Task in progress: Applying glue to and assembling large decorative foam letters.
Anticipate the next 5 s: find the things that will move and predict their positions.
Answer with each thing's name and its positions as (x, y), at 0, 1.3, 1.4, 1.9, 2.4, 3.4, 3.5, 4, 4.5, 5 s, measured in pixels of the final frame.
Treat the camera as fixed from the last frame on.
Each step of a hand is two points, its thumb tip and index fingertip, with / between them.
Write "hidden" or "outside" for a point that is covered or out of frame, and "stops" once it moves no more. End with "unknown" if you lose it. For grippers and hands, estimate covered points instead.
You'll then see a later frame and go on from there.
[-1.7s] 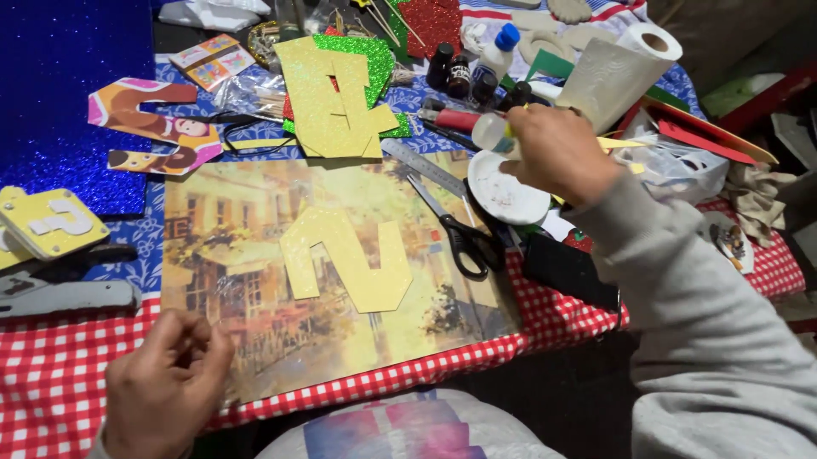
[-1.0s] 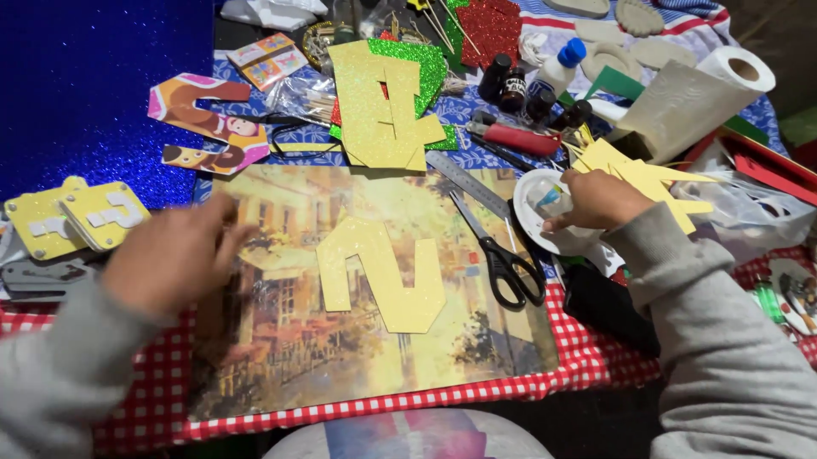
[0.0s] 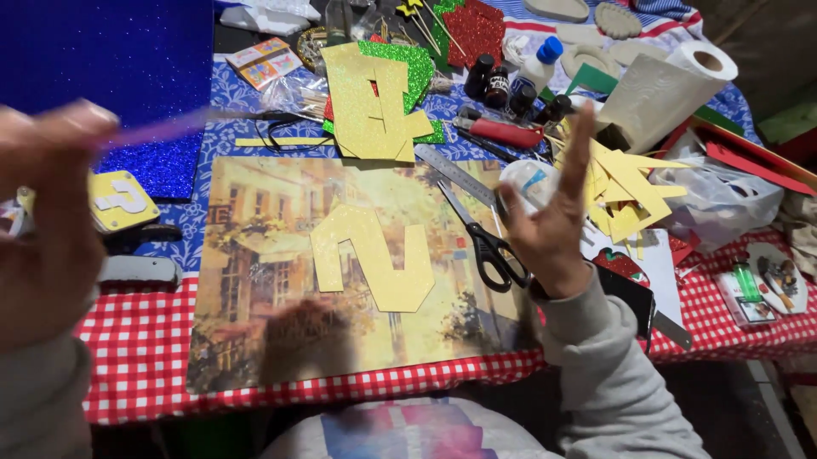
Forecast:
printed paper letter S with white back: (147, 131) (380, 265) (380, 264) (378, 261) (378, 260) (373, 255) (367, 244) (358, 236) (370, 259) (370, 261)
left hand: (77, 163)/(89, 148) (322, 246)/(309, 226) (322, 247)/(308, 227) (322, 244)/(309, 224) (322, 240)/(307, 221) (305, 236)/(297, 228) (303, 235)/(297, 230) (303, 239)/(302, 236) (357, 278)/(356, 223) (359, 288)/(355, 221)
right hand: (518, 170)/(544, 129) (429, 272)/(441, 255) (429, 272)/(442, 254) (426, 271)/(442, 252) (424, 273)/(440, 254) (387, 310)/(383, 272) (366, 320)/(353, 265) (349, 322)/(326, 260) (383, 292)/(377, 231) (373, 303)/(370, 238)

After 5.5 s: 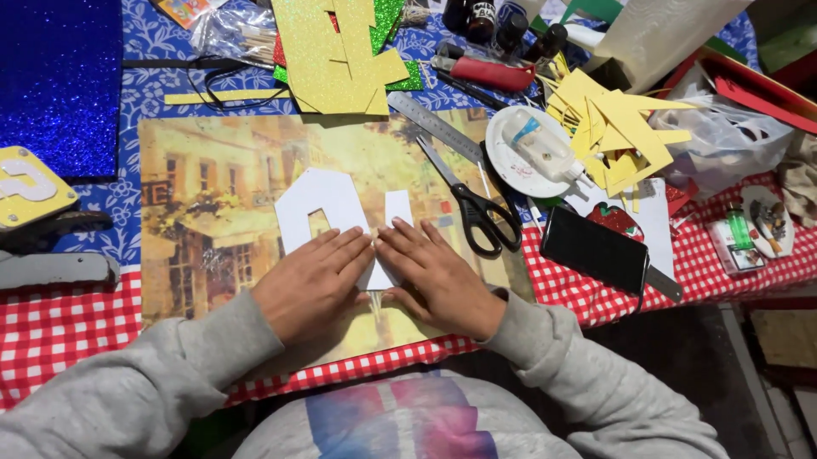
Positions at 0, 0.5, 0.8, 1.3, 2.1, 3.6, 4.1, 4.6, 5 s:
printed paper letter S with white back: (345, 217) (350, 219) (366, 237) (344, 243) (387, 317) (383, 279) (364, 197) (358, 169) (351, 147)
left hand: (365, 300)/(367, 245) (368, 283)/(360, 257) (361, 248)/(378, 208) (329, 237)/(337, 201) (339, 312)/(320, 288) (354, 267)/(350, 247) (349, 150)/(342, 137) (347, 107)/(340, 104) (333, 80)/(339, 67)
right hand: (386, 296)/(376, 244) (460, 232)/(457, 217) (480, 257)/(478, 253) (421, 255)/(442, 227) (522, 290)/(491, 203) (450, 245)/(443, 236) (398, 156)/(399, 148) (390, 110)/(386, 111) (382, 129)/(379, 110)

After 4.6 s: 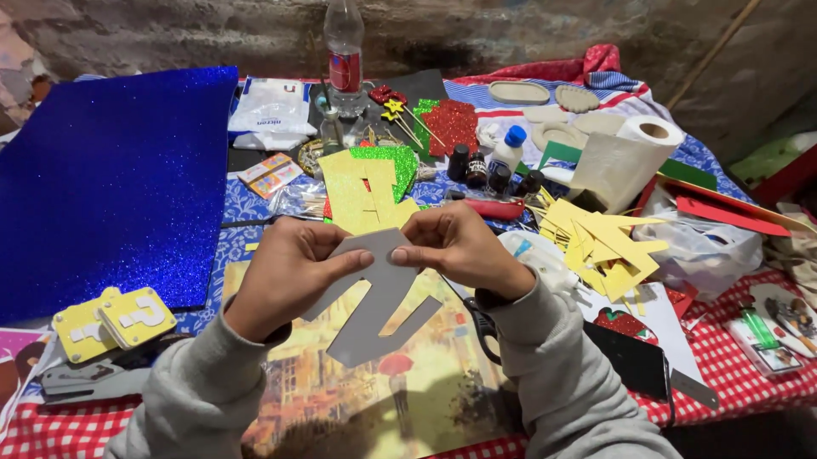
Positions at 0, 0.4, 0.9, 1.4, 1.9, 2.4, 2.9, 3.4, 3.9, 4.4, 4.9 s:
yellow foam letter S: hidden hidden (384, 208) (369, 234) (380, 259) (383, 280) (388, 315) (391, 317) (384, 283) (384, 289) (393, 276)
left hand: (366, 259)/(363, 256) (356, 245)/(360, 235) (373, 260)/(368, 211) (332, 219)/(344, 204) (347, 235)/(351, 223) (360, 252)/(368, 239) (390, 281)/(396, 262) (387, 284)/(391, 267) (367, 243)/(378, 234) (367, 242)/(379, 236) (361, 255)/(370, 241)
right hand: (396, 257)/(394, 257) (391, 271)/(389, 257) (371, 280)/(376, 242) (425, 258)/(415, 228) (419, 232)/(413, 199) (639, 166)/(551, 188) (445, 225)/(448, 192) (431, 240)/(413, 212) (427, 238)/(418, 230) (429, 238)/(420, 232) (441, 209)/(432, 218)

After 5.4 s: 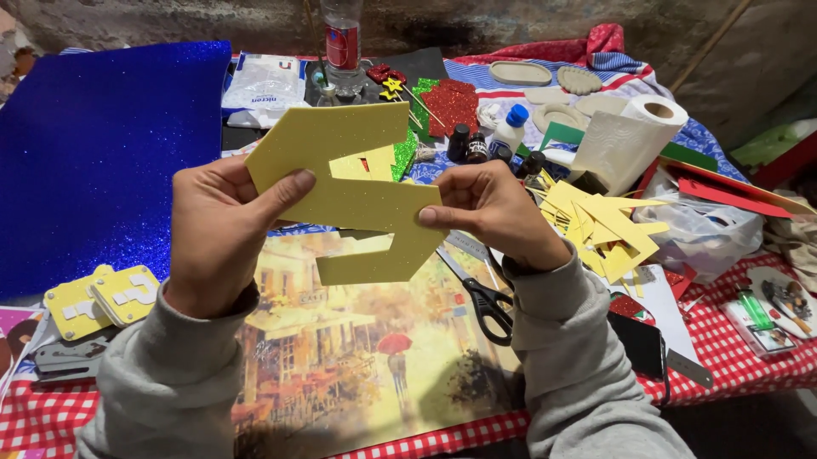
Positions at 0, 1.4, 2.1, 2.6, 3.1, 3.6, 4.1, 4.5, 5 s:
yellow foam letter S: (360, 204) (369, 202) (362, 196) (347, 180) (340, 178) (277, 132) (333, 148) (345, 135) (332, 174)
left hand: (305, 176)/(307, 148) (170, 157)/(224, 177) (315, 185)/(330, 170) (288, 164)/(306, 151) (280, 161)/(300, 150) (209, 132)/(219, 109) (275, 162)/(290, 120) (380, 214)/(373, 176) (361, 231)/(378, 183)
right hand: (425, 217)/(424, 212) (446, 210)/(448, 205) (437, 203)/(437, 190) (433, 210)/(426, 194) (437, 197)/(430, 197) (432, 309)/(462, 334) (421, 187)/(414, 180) (424, 186)/(419, 177) (430, 193)/(434, 190)

